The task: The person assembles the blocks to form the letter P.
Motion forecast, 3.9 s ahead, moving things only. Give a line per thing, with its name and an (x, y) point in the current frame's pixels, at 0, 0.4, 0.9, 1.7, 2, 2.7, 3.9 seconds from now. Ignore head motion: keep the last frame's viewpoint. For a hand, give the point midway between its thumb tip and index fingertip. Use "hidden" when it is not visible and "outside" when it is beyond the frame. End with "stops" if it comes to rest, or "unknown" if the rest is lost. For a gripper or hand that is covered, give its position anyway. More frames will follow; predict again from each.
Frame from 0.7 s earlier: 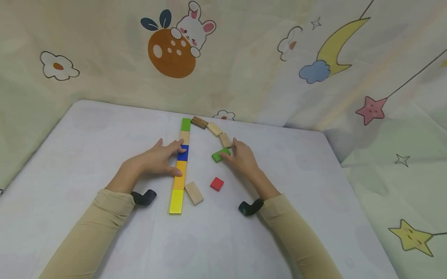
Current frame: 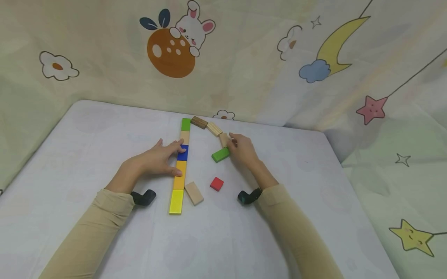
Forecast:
plain wooden rectangular block: (194, 193) (194, 193) (194, 193) (194, 194) (196, 180) (199, 168) (203, 161)
right hand: (230, 138) (227, 136) (229, 137) (193, 197) (195, 182) (203, 169) (206, 163)

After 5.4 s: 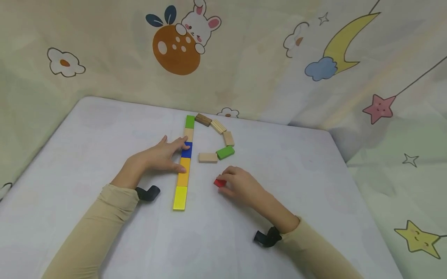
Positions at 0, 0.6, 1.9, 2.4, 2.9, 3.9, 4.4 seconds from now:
red square block: (220, 182) (200, 158) (195, 155) stops
right hand: (219, 188) (198, 158) (191, 156) (193, 158) (193, 158) (193, 156) (228, 149)

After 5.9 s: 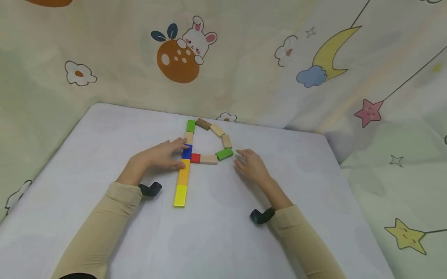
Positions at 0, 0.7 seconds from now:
right hand: (237, 156) (211, 133)

